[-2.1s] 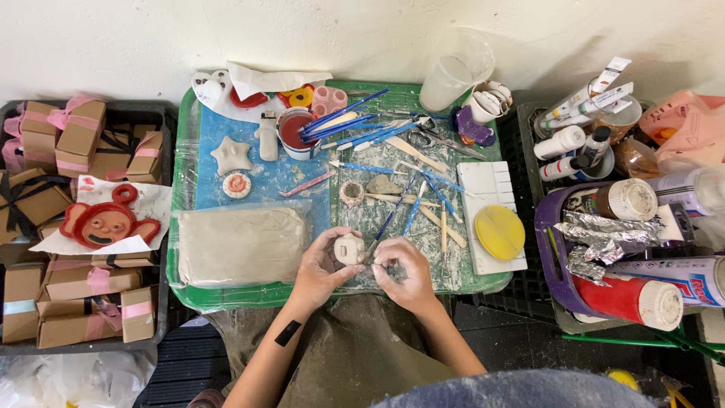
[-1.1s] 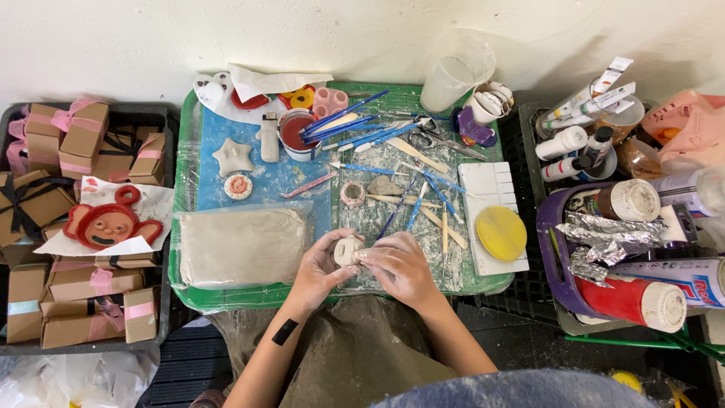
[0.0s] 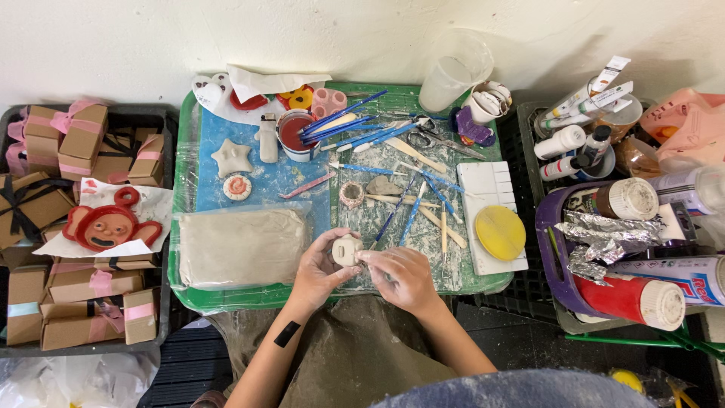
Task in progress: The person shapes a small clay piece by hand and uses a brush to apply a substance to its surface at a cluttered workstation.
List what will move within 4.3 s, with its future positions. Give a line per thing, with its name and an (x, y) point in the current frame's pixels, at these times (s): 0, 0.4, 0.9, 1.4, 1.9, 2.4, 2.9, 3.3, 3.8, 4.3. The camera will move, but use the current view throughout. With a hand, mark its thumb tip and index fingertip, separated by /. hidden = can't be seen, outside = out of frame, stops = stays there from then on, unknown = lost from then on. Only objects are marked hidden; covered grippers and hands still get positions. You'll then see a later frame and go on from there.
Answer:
right hand: (367, 267)/(369, 255) (382, 258)/(381, 240) (376, 263)/(371, 256) (381, 254)/(370, 256) (372, 275)/(379, 269) (385, 262)/(394, 253) (370, 267)/(378, 256) (365, 266)/(373, 260) (368, 271)/(376, 270) (364, 269)/(368, 266)

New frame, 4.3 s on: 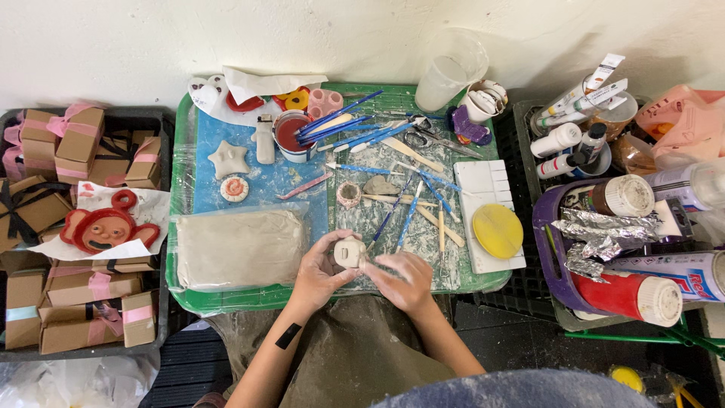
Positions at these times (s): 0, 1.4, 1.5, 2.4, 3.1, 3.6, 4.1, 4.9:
small rounded clay piece: (349, 253) (353, 225) (351, 224) (348, 227) stops
left hand: (359, 271)/(351, 234) (345, 239)/(348, 212) (344, 240)/(346, 216) (345, 232)/(345, 216) (343, 235)/(344, 216) (343, 241)/(345, 229) (341, 242)/(341, 223) (326, 250)/(323, 230)
right hand: (362, 270)/(366, 266) (357, 228)/(355, 213) (355, 230)/(353, 214) (354, 228)/(354, 220) (359, 229)/(355, 221) (357, 233)/(356, 224) (362, 228)/(357, 216) (369, 228)/(366, 218)

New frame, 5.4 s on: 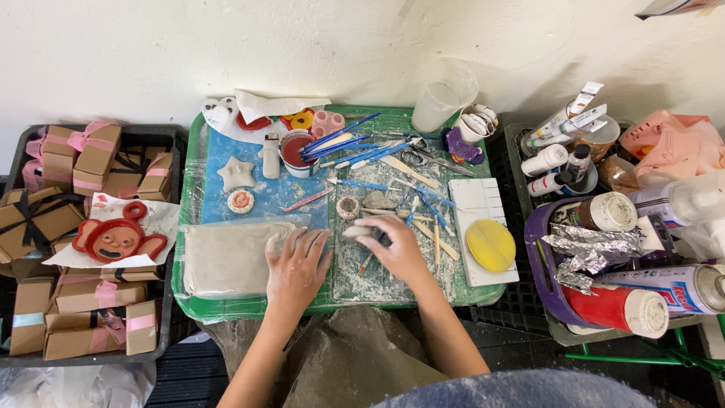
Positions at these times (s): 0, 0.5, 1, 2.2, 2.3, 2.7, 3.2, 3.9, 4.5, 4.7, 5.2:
small rounded clay piece: (358, 232) (379, 229) (377, 232) (379, 241) (380, 242) (381, 239) (378, 241) (379, 246) (377, 246) (379, 246) (382, 243)
left hand: (328, 253)/(324, 231) (347, 257)/(345, 237) (369, 268)/(359, 231) (369, 263)/(363, 246) (369, 261)/(363, 244) (353, 251)/(343, 240) (365, 262)/(361, 249) (362, 256)/(358, 246) (356, 261)/(350, 248) (346, 267)/(349, 258) (373, 270)/(370, 249)
right hand: (358, 241)/(356, 224) (393, 222)/(385, 215) (390, 228)/(385, 219) (392, 238)/(386, 227) (392, 239)/(388, 228) (392, 238)/(390, 227) (388, 242)/(390, 230) (391, 242)/(388, 234) (391, 245)/(389, 235) (392, 243)/(389, 235) (396, 239)/(387, 231)

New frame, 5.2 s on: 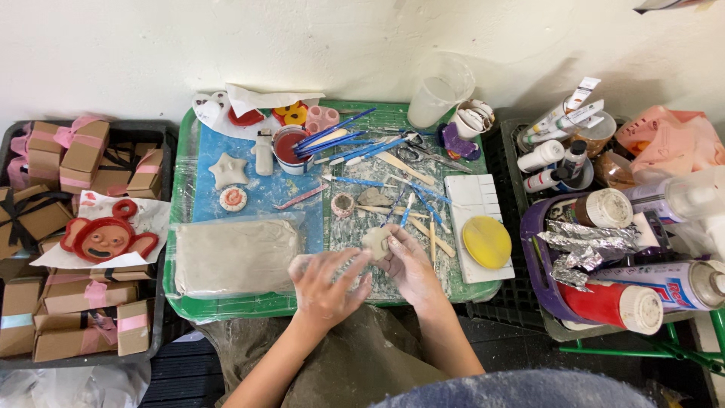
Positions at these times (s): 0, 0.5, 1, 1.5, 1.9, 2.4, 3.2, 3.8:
small rounded clay piece: (377, 243) (335, 270) (312, 266) (313, 272) (327, 271) (338, 276) stops
blue-handled sculpting brush with white tips: (428, 190) (428, 190) (428, 190) (428, 190) (470, 191) (410, 253) (410, 261) (411, 261)
left hand: (369, 270)/(366, 250) (347, 291)/(327, 247) (301, 281)/(314, 247) (296, 286)/(324, 253) (324, 289)/(327, 252) (338, 300)/(343, 257) (341, 303)/(348, 259) (343, 305)/(350, 260)
right hand: (391, 238)/(383, 230) (355, 262)/(338, 263) (479, 222)/(473, 211) (499, 211)/(497, 194) (470, 201)/(476, 191) (375, 261)/(382, 255) (371, 271)/(379, 263) (373, 270)/(381, 262)

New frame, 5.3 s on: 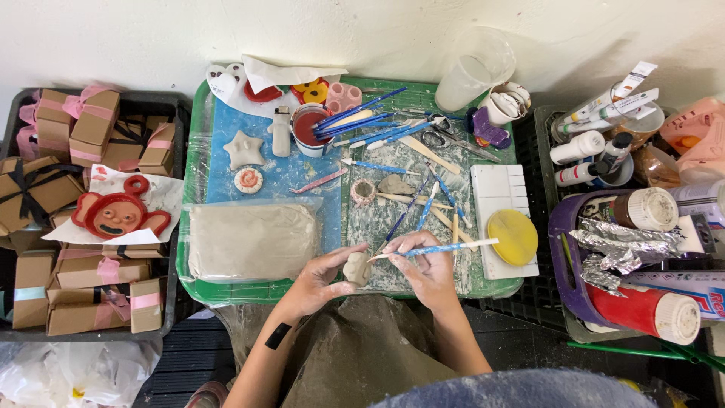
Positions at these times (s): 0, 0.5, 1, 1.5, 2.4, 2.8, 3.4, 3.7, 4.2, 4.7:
blue-handled sculpting brush with white tips: (433, 249) (426, 247) (423, 264) (432, 258) (427, 278) (429, 272) (427, 253) stops
left hand: (356, 292)/(363, 246) (355, 289)/(359, 251) (351, 284)/(358, 247) (350, 279)/(360, 244) (350, 279)/(355, 242) (349, 275)/(356, 238) (338, 266)/(361, 243) stops
right hand: (395, 258)/(404, 251) (384, 255)/(393, 248) (380, 262)/(391, 258) (389, 258)/(399, 254) (379, 265)/(392, 264) (384, 258)/(397, 258) (384, 252)/(395, 248) stops

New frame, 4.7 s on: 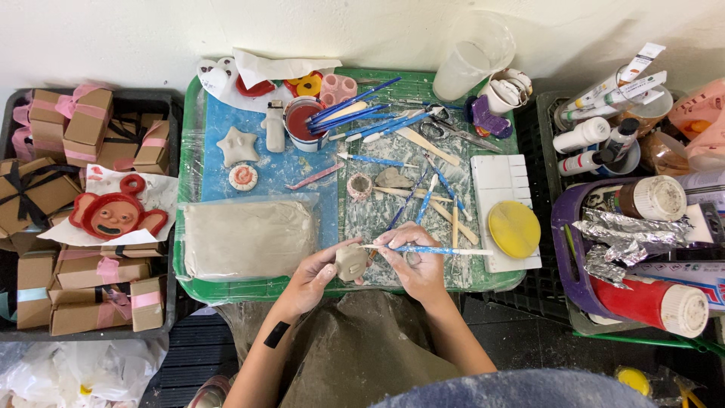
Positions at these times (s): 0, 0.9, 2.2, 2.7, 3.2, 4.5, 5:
blue-handled sculpting brush with white tips: (425, 249) (426, 244) (416, 251) (406, 275) (419, 266) (426, 272) (424, 272)
right hand: (384, 250)/(394, 246) (389, 249)/(399, 243) (378, 251)/(391, 245) (370, 262)/(386, 265) (384, 259)/(395, 256) (381, 265)/(389, 261) (378, 267)/(385, 261)

